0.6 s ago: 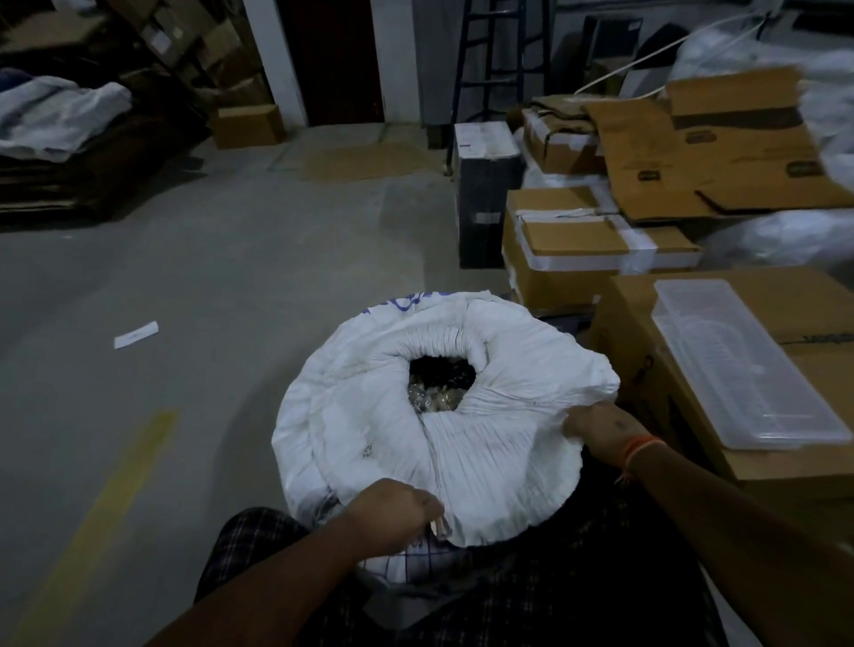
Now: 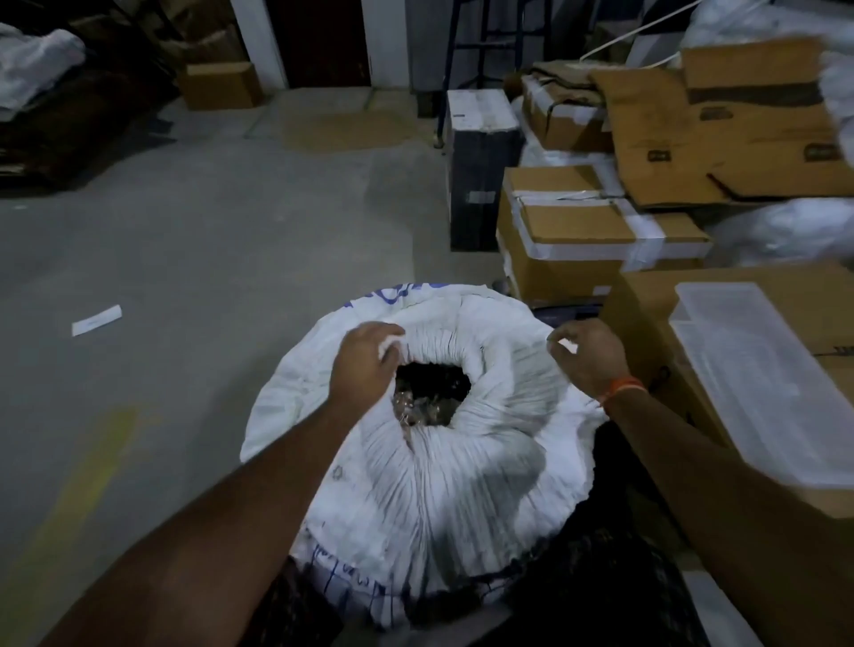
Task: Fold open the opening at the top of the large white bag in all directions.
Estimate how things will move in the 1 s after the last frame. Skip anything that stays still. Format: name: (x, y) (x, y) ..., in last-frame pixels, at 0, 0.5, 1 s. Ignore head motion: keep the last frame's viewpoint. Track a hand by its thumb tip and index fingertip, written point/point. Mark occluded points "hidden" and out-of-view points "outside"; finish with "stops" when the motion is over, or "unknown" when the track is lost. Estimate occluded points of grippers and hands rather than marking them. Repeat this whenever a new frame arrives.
large white woven bag: (427, 443) (428, 418) (421, 418)
left hand: (394, 340)/(400, 334) (354, 346)/(354, 343) (303, 353)/(308, 345)
right hand: (552, 347)/(551, 348) (527, 294)/(516, 292) (510, 318)/(495, 301)

